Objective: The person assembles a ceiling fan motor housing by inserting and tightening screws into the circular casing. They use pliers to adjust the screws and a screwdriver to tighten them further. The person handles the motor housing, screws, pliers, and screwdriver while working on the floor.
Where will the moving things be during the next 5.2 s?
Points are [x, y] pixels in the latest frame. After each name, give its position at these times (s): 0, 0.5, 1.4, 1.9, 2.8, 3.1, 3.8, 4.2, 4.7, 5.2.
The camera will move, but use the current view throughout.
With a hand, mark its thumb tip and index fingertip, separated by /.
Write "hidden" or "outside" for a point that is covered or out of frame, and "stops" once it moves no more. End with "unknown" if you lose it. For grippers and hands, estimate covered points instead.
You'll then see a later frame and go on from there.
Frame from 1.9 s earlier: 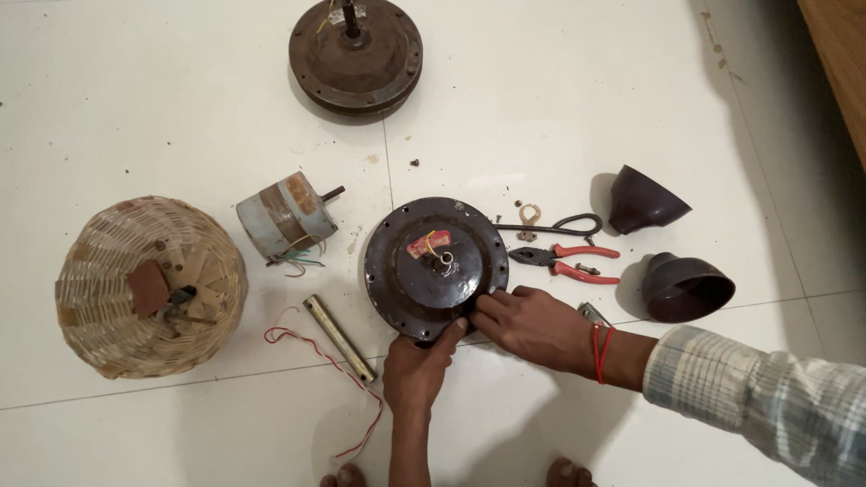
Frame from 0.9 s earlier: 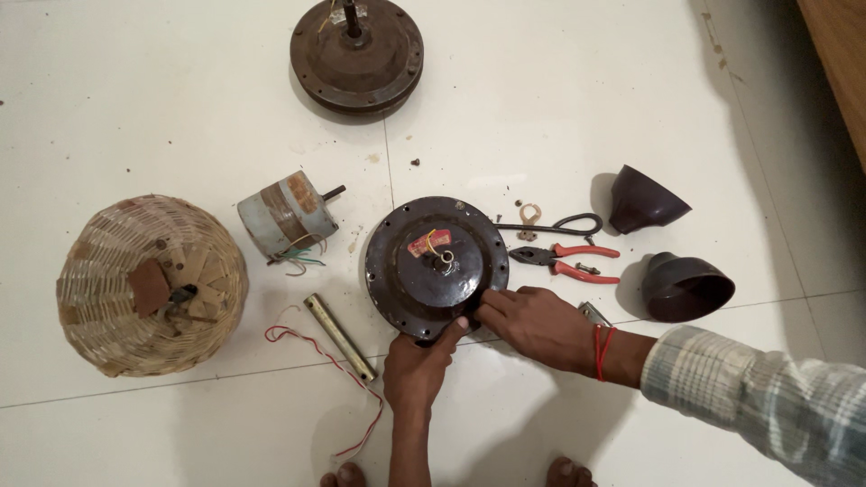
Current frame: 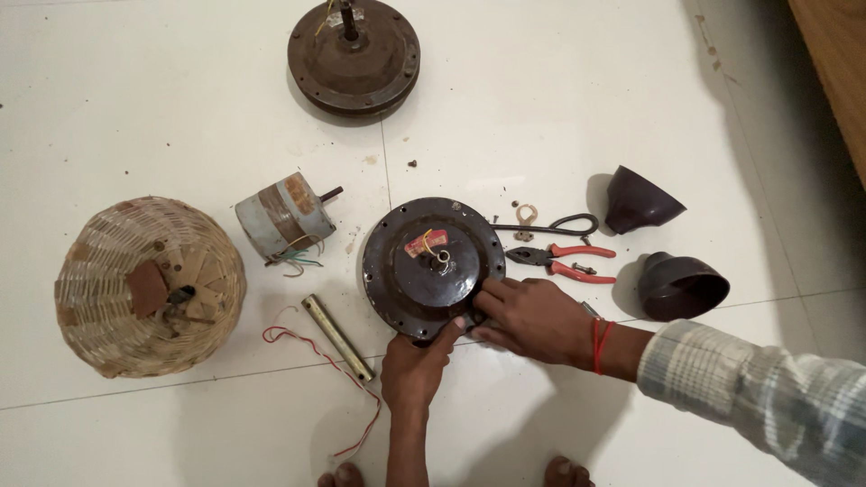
left hand: [463, 323]/[448, 344] [465, 324]/[448, 347] [463, 323]/[445, 344] [466, 324]/[449, 346] [385, 305]/[370, 305] [382, 304]/[367, 304] [378, 296]/[366, 293] [378, 295]/[365, 293] [378, 295]/[366, 296] [392, 316]/[377, 327]
right hand: [482, 334]/[487, 312] [498, 327]/[483, 314] [482, 325]/[488, 319] [484, 322]/[480, 316] [490, 283]/[492, 272] [488, 286]/[493, 275] [500, 297]/[479, 289] [501, 298]/[479, 290] [494, 297]/[485, 286] [492, 276]/[496, 266]

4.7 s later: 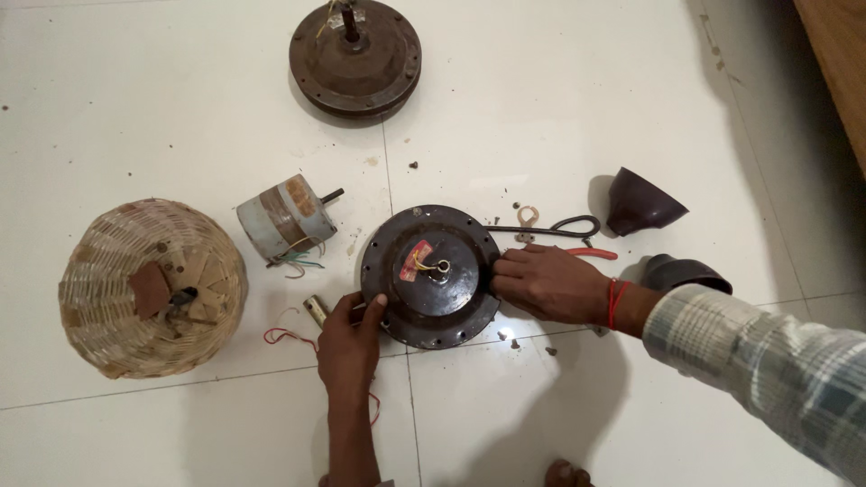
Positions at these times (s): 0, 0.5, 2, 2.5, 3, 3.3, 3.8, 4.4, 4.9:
dark glossy fan motor housing with red label: [432, 276] [433, 281] [435, 291] stops
left hand: [380, 297]/[368, 297] [394, 317]/[379, 329] [387, 331]/[373, 336] [392, 333]/[375, 339] [392, 335]/[372, 336] [391, 334]/[376, 339] [391, 336]/[376, 343] [382, 316]/[370, 317] [386, 327]/[372, 329]
right hand: [496, 298]/[487, 287] [494, 277]/[498, 267] [479, 247]/[480, 243] [470, 235]/[479, 232] [475, 247]/[471, 243] [476, 244]/[477, 240] [474, 241]/[480, 235] [494, 271]/[494, 261] [488, 253]/[492, 250]

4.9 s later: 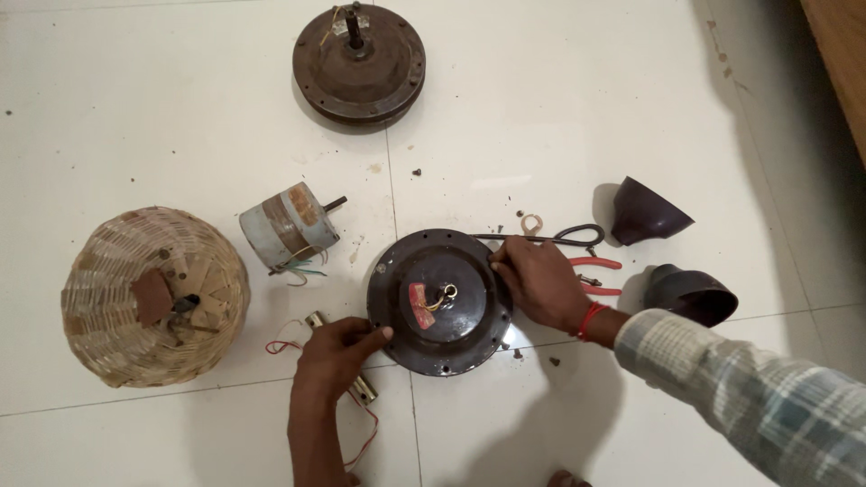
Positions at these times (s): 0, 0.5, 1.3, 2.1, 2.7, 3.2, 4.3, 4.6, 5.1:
left hand: [387, 332]/[373, 334] [405, 345]/[385, 360] [402, 341]/[385, 351] [403, 333]/[387, 338] [403, 330]/[387, 336] [403, 328]/[387, 332] [401, 328]/[384, 329] [407, 329]/[387, 326] [438, 355]/[411, 357]
right hand: [491, 260]/[495, 257] [485, 259]/[480, 246] [488, 256]/[498, 249] [496, 265]/[495, 260] [492, 252]/[500, 248] [491, 262]/[494, 250] [495, 262]/[499, 250] [493, 253]/[494, 237] [553, 218]/[555, 211]

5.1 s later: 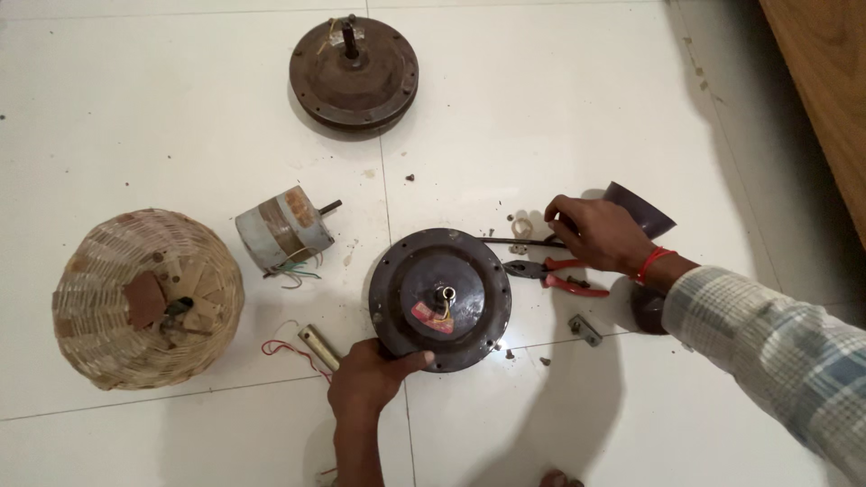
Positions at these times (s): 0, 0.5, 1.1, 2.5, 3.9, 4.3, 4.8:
dark glossy fan motor housing with red label: [440, 299] [443, 298] [442, 273] stops
small dark screw: [580, 254] [580, 254] [580, 254] [552, 263] hidden hidden hidden
left hand: [431, 359]/[404, 362] [430, 354]/[382, 335] [445, 330]/[397, 322] [459, 341]/[438, 372] [463, 338]/[451, 365] stops
right hand: [542, 222]/[544, 216] [538, 313]/[535, 307] [594, 326]/[585, 324] [556, 253]/[556, 253] [508, 317]/[499, 305] stops

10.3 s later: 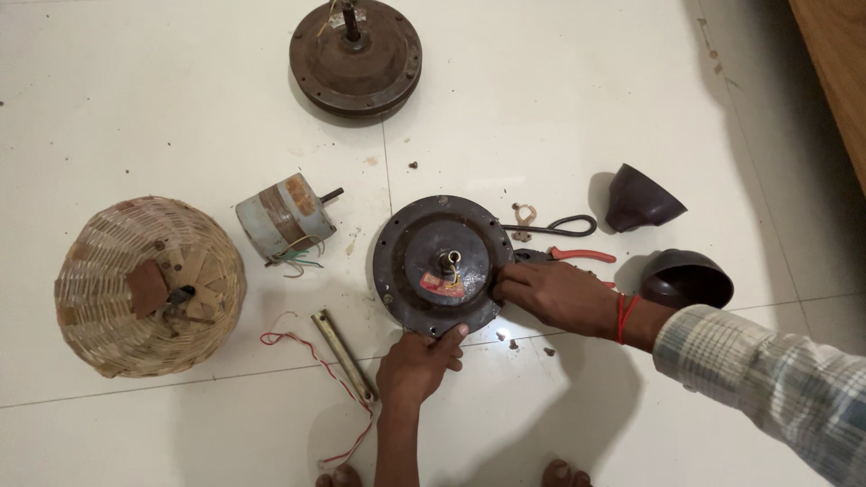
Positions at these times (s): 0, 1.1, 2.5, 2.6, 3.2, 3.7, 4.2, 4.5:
black loop-handled screwdriver: [547, 230] [547, 230] [551, 255] [539, 276] [513, 319] [509, 321] [512, 319] [518, 316]
left hand: [467, 327]/[454, 358] [468, 326]/[458, 357] [470, 328]/[466, 335] stops
right hand: [510, 301]/[492, 291] [515, 292]/[510, 275] [585, 254]/[553, 229] [575, 283]/[541, 260] [543, 335]/[524, 317] [542, 333]/[520, 315] [545, 325]/[525, 306] [549, 322]/[529, 302]

